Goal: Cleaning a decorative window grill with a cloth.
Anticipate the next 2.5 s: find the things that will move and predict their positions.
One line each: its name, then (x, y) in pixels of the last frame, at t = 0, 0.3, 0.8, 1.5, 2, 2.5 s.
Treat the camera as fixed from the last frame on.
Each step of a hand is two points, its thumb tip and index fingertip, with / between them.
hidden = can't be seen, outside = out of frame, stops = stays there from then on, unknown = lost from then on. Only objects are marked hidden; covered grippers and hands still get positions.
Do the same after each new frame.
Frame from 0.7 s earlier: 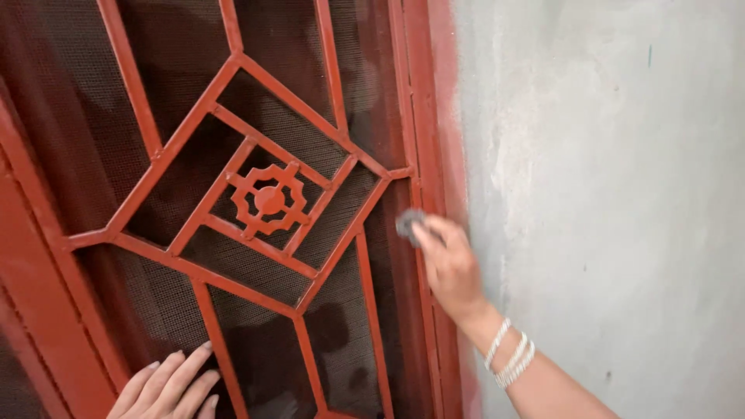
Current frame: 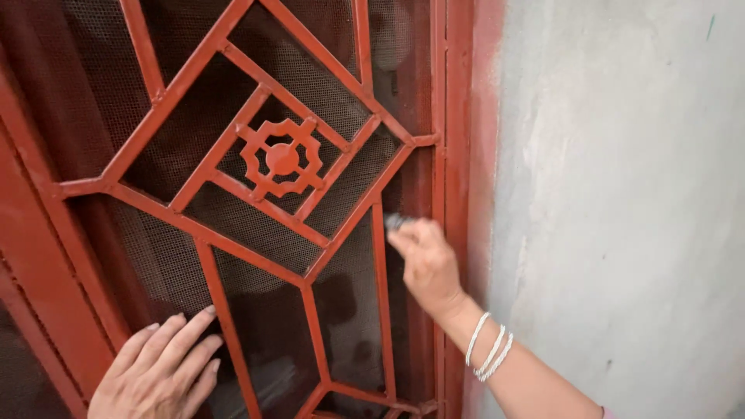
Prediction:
small gray cloth: (397, 222) (391, 288) (393, 349) (297, 368) (326, 230) outside
left hand: (213, 363)/(208, 340) (208, 365)/(204, 338) (197, 350)/(196, 328) (283, 402)/(283, 348) (306, 261)/(326, 225) outside
right hand: (408, 242)/(394, 233) (401, 309)/(387, 299) (403, 356)/(392, 344) (323, 368)/(324, 352) (389, 227)/(386, 203) (409, 143)/(436, 86)

